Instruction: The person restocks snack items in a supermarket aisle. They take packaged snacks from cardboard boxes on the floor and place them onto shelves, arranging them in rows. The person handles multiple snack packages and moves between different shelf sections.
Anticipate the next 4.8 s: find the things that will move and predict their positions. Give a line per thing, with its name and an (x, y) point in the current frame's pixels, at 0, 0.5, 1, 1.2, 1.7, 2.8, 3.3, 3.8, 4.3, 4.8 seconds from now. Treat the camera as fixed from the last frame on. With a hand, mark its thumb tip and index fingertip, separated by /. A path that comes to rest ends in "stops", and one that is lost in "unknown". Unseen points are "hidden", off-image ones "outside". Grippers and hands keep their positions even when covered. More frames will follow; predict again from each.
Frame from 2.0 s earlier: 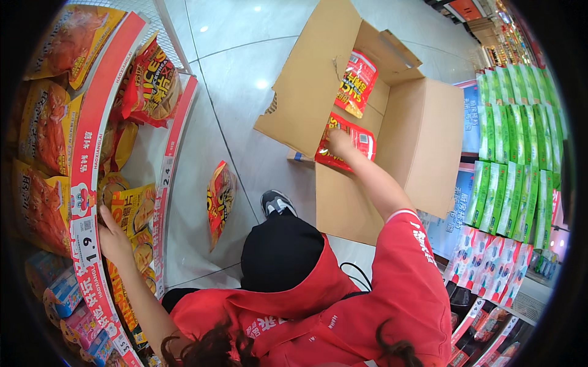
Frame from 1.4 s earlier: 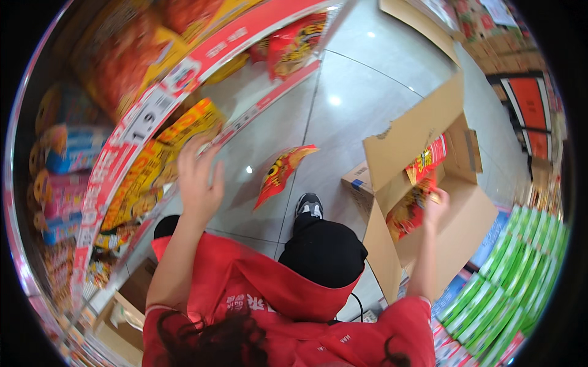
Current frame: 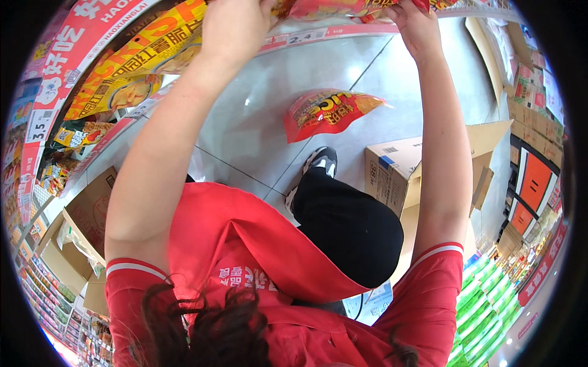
red buckwheat slices snack bag: (331, 7) outside outside outside outside outside outside hidden hidden hidden
red buckwheat slices snack bag: (328, 112) (328, 112) (319, 113) (328, 65) outside outside outside outside (424, 19) (424, 24)
red buckwheat slices snack bag: (415, 4) (415, 4) (415, 4) (415, 4) (415, 4) (415, 4) (415, 4) (415, 4) outside (410, 2)
left hand: (264, 2)/outside (267, 7)/outside (272, 100)/(278, 88) (274, 131)/(273, 117) (335, 42)/(343, 24) (312, 31)/(316, 17) (303, 27)/(307, 11) (309, 46)/(315, 36) (402, 39)/(418, 36) (409, 40)/(432, 24)
right hand: outside outside (348, 112)/(331, 98) (367, 64)/(360, 59) outside outside (306, 5)/outside outside outside (405, 23)/(415, 9)

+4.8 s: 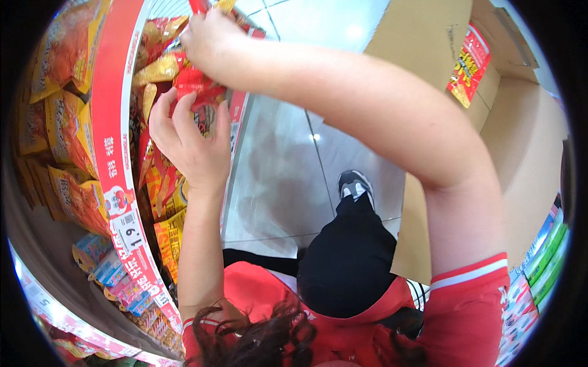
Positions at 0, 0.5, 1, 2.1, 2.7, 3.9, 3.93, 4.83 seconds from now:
red buckwheat slices snack bag: (170, 151) (154, 157) (154, 157) (154, 157) (154, 157) (156, 159) (155, 158) (194, 132)
red buckwheat slices snack bag: (469, 65) (469, 65) (459, 55) (262, 49) (200, 40) (212, 69) (206, 68) hidden
red buckwheat slices snack bag: (204, 41) (212, 43) (209, 50) hidden hidden (195, 5) (195, 5) (196, 43)
left hand: (219, 105)/(190, 89) (207, 70)/(190, 53) (224, 90)/(215, 68) (197, 83)/(221, 41) (259, 76)/(231, 56) (193, 89)/(180, 74) (185, 86)/(174, 70) (188, 133)/(177, 104)
right hand: (222, 66)/(207, 45) (465, 35)/(467, 30) (457, 80)/(457, 82) outside outside (140, 61)/(133, 41) (153, 56)/(144, 39) (210, 77)/(202, 20)

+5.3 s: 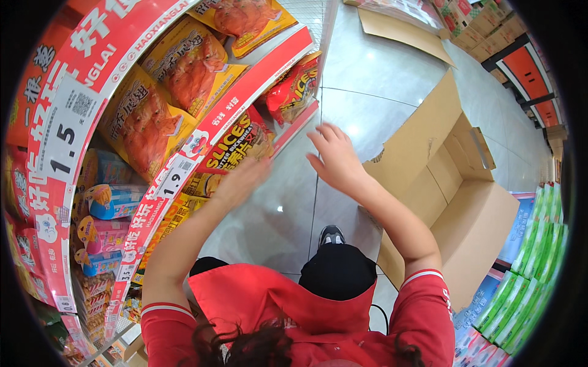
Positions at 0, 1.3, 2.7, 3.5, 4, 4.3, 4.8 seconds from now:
red buckwheat slices snack bag: (235, 145) (244, 134) (244, 147) hidden hidden hidden hidden
open cardboard box with blue printing: (439, 183) (439, 183) (445, 177) (523, 189) (533, 131) (532, 124) (517, 64)
left hand: (252, 180)/(265, 162) (258, 169)/(260, 154) (260, 337)/(270, 325) (293, 320)/(283, 306) (399, 206)/(383, 213) (448, 127)/(438, 139) (511, 240)/(505, 244)
right hand: (311, 156)/(311, 134) (341, 225)/(341, 217) (412, 261)/(413, 242) (554, 207)/(553, 199) unknown

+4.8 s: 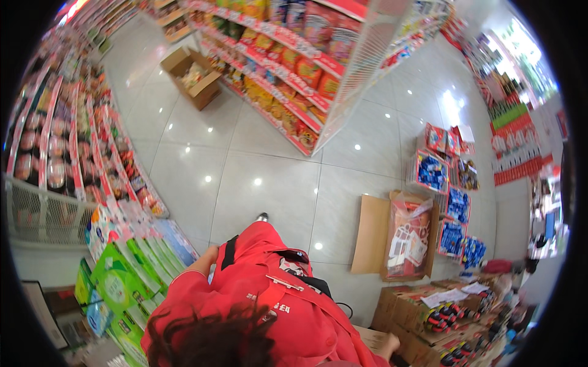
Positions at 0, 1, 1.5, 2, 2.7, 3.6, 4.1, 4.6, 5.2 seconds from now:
left hand: (223, 252)/(221, 252) (83, 61)/(76, 55) (138, 153)/(135, 153) (142, 125)/(144, 129) (137, 94)/(139, 98) (136, 60)/(137, 62) (137, 56)/(137, 59) (163, 32)/(163, 33) (179, 14)/(181, 15)
right hand: (392, 325)/(391, 324) (302, 165)/(306, 167) (242, 67)/(244, 70) (226, 49)/(228, 52) (194, 42)/(196, 43) (157, 65)/(161, 68) (170, 31)/(172, 35) (171, 15)/(171, 20) (196, 8)/(198, 11)

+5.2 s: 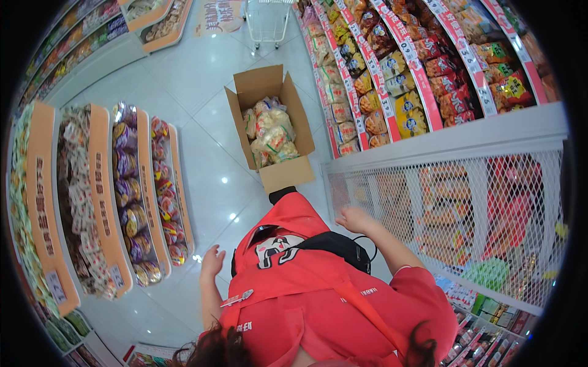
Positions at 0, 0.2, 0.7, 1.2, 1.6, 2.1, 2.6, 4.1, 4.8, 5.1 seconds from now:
open cardboard box of clear snack bags: (270, 128) (270, 128) (270, 128) (260, 102) (252, 91) (257, 82) (258, 77) (260, 62) stops
bunch of clear green-striped chip bags: (342, 112) (342, 112) (342, 112) (342, 112) (342, 112) (342, 112) (342, 107) (293, 68) (271, 76) (236, 95)
left hand: (223, 251)/(217, 245) (227, 216)/(222, 210) (229, 145)/(226, 148) (247, 104)/(241, 110) (220, 101)/(219, 106) (226, 98)/(221, 101) (276, 96)/(272, 87) (277, 56)/(277, 59) (252, 70)/(253, 71) (224, 87)/(228, 82)
right hand: (334, 221)/(341, 218) (326, 190)/(331, 189) (328, 148)/(329, 161) (303, 96)/(312, 91) (297, 82)/(296, 80) (328, 79)/(327, 81) (353, 100)/(356, 103) (306, 50)/(306, 52) (284, 56)/(284, 59) (287, 57)/(288, 58)

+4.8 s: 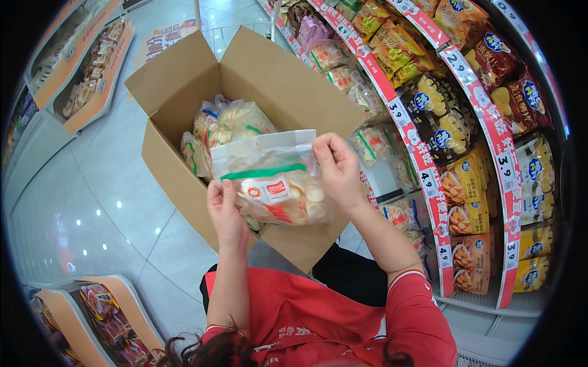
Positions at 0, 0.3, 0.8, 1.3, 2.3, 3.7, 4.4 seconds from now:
bunch of clear green-striped chip bags: (271, 183) (198, 210) (203, 252) (204, 246) (195, 254) (175, 273) (174, 272)
clear green-striped chip bag: (243, 121) (243, 121) (251, 113) (271, 98) (320, 90) (392, 178) (396, 173)
left hand: (219, 185)/(224, 187) (165, 220)/(171, 206) (173, 235)/(179, 235) (179, 228)/(184, 230) (175, 229)/(180, 229) (159, 227)/(164, 228) (162, 228)/(167, 228)
right hand: (318, 140)/(314, 149) (306, 126)/(306, 128) (277, 97)/(277, 103) (286, 72)/(287, 82) (382, 60)/(381, 63) (413, 163)/(417, 165) (382, 183)/(387, 169)

